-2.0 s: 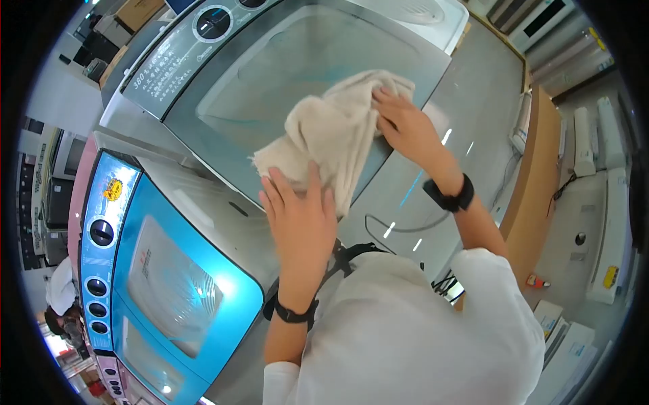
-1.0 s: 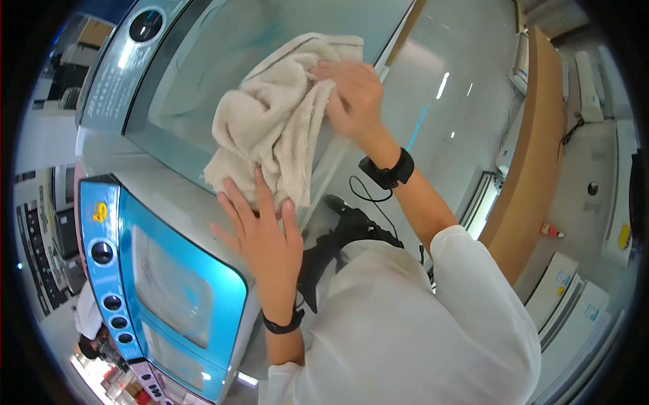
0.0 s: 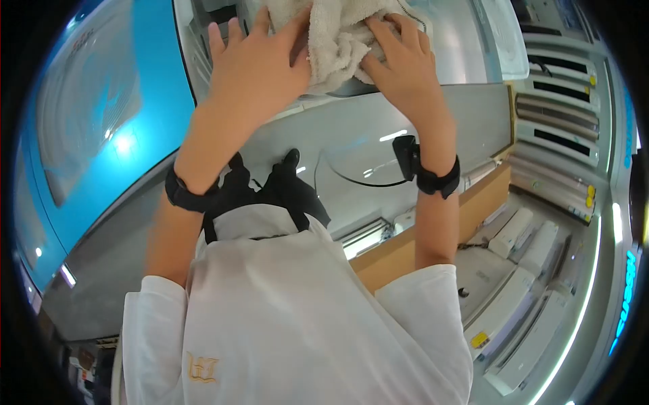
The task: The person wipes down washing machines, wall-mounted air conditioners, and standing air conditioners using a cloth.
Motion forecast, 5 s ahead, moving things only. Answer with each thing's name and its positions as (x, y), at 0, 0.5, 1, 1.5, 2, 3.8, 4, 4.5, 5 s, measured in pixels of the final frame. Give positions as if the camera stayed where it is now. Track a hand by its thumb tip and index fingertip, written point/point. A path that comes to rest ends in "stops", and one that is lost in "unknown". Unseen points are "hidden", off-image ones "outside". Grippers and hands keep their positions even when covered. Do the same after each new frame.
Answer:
beige cleaning cloth: (340, 35) (347, 17) outside outside (424, 44) outside outside (377, 46) (403, 33)
left hand: (289, 49)/(298, 8) (325, 20)/outside outside outside (392, 55)/(402, 15) outside outside (342, 59)/(358, 24) (364, 23)/(380, 4)
right hand: (366, 52)/(366, 21) (376, 26)/(356, 1) outside outside (456, 71)/(437, 52) outside outside (419, 87)/(401, 69) (427, 72)/(421, 50)

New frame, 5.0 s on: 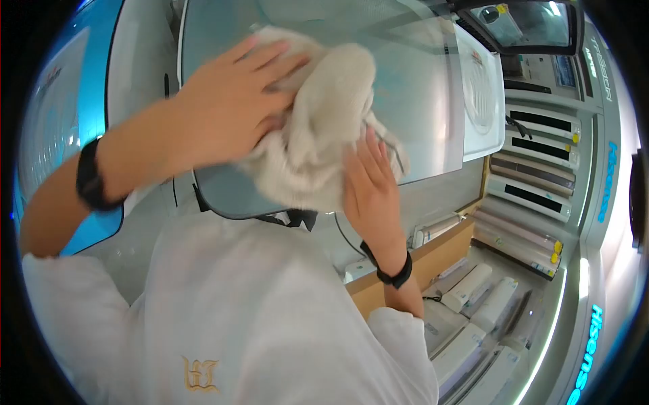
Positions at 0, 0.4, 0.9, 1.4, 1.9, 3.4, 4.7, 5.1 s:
beige cleaning cloth: (322, 127) (322, 123) (296, 152) (331, 164) (375, 149) (460, 147) (488, 133) (494, 122)
left hand: (274, 117)/(300, 90) (284, 125)/(322, 92) (254, 187)/(272, 151) (284, 200)/(300, 166) (330, 191)/(350, 153) (438, 178)/(453, 158) (487, 167)/(492, 145) (495, 161)/(496, 142)
right hand: (348, 172)/(345, 145) (340, 133)/(336, 116) (338, 152)/(325, 133) (380, 154)/(379, 135) (420, 138)/(419, 126) (462, 172)/(467, 165) (499, 125)/(499, 122) (501, 102)/(499, 99)

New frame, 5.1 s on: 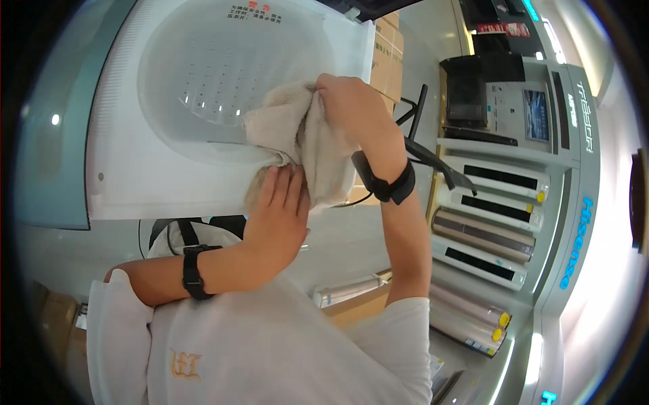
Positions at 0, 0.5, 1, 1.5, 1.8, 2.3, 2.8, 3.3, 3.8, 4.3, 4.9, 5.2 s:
beige cleaning cloth: (299, 140) (309, 96) (318, 124) (253, 88) (249, 75) (214, 65) (220, 105) (283, 119) (280, 140) (191, 184) (290, 169) (323, 164)
left hand: (300, 231)/(301, 188) (302, 157)/(284, 116) (282, 129)/(277, 108) (217, 103)/(228, 70) (187, 68)/(198, 30) (156, 65)/(165, 26) (195, 152)/(197, 125) (284, 161)/(283, 144) (273, 205)/(274, 186) (141, 205)/(148, 169) (280, 221)/(290, 207) (327, 216)/(336, 191)
right hand: (327, 93)/(327, 91) (321, 55)/(320, 45) (327, 107)/(328, 96) (285, 108)/(275, 89) (284, 58)/(278, 29) (252, 60)/(238, 46) (273, 130)/(252, 111) (344, 149)/(337, 129) (323, 167)/(314, 153) (221, 222)/(210, 209) (340, 209)/(339, 208) (358, 197)/(358, 188)

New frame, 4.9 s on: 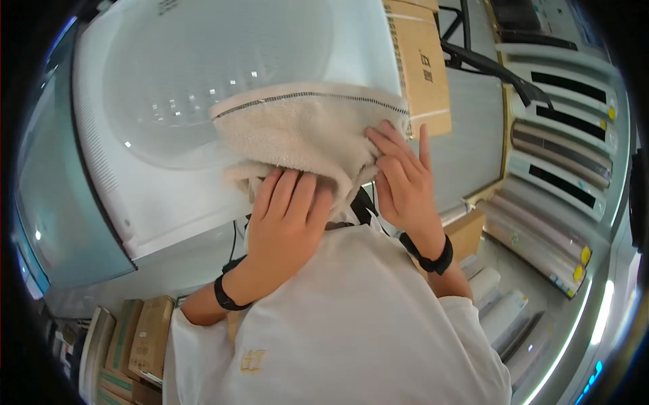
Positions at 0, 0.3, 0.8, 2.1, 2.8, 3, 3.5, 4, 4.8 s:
beige cleaning cloth: (309, 137) (355, 112) (374, 49) (440, 224) (434, 329) (418, 349) (392, 368) (394, 395) (391, 395)
left hand: (313, 204)/(320, 185) (376, 178)/(380, 145) (408, 98)/(400, 57) (426, 207)/(422, 194) (426, 326)/(427, 323) (411, 343)/(413, 345) (391, 363)/(391, 366) (403, 388)/(392, 390) (408, 398)/(403, 394)
right hand: (390, 168)/(387, 167) (414, 140)/(412, 130) (388, 50)/(381, 45) (450, 247)/(448, 240) (428, 339)/(426, 336) (413, 358)/(410, 355) (388, 375)/(385, 373) (394, 398)/(393, 398) (380, 398)/(379, 397)

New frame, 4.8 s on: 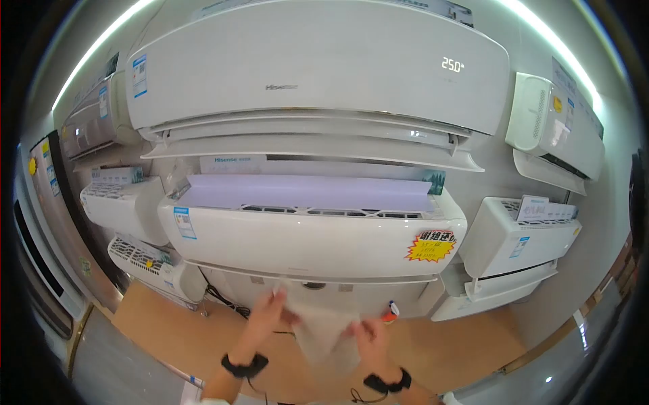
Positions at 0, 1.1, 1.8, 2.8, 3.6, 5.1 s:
beige cleaning cloth: (324, 329) (314, 59) (224, 91) (191, 75) (176, 114) (370, 100)
left hand: (283, 288)/(293, 301) (292, 64)/(276, 40) (211, 86)/(212, 70) (166, 66)/(165, 51) (169, 97)/(167, 75) (368, 87)/(371, 56)
right hand: (353, 326)/(354, 323) (319, 68)/(329, 48) (255, 97)/(259, 80) (208, 55)/(211, 33) (179, 106)/(176, 80) (386, 93)/(389, 71)

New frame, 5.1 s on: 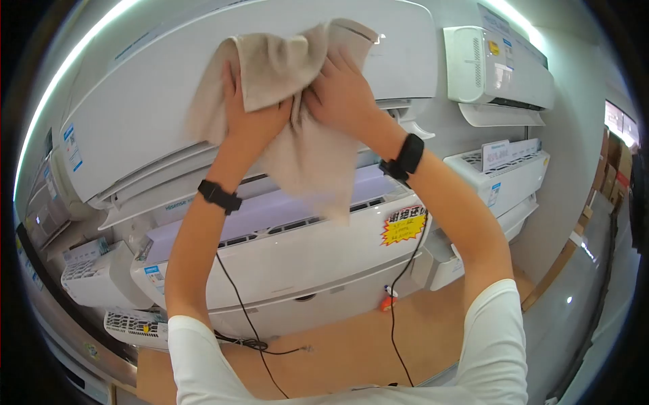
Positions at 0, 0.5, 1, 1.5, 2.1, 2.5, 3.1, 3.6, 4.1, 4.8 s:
beige cleaning cloth: (292, 101) (340, 81) (347, 79) (313, 161) (280, 255) (231, 273) (188, 289) (205, 290) (233, 270) (330, 264)
left hand: (287, 88)/(282, 55) (339, 68)/(332, 38) (349, 66)/(342, 35) (313, 156)/(288, 122) (270, 276)/(247, 260) (229, 283)/(206, 274) (192, 296)/(186, 288) (204, 302)/(200, 293) (241, 278)/(234, 269) (330, 274)/(313, 253)
right hand: (307, 89)/(304, 65) (351, 70)/(352, 47) (365, 65)/(367, 37) (341, 148)/(347, 118) (286, 261)/(298, 235) (234, 288)/(239, 264) (198, 310)/(193, 293) (226, 298)/(217, 281) (257, 275)/(252, 265) (348, 266)/(350, 253)

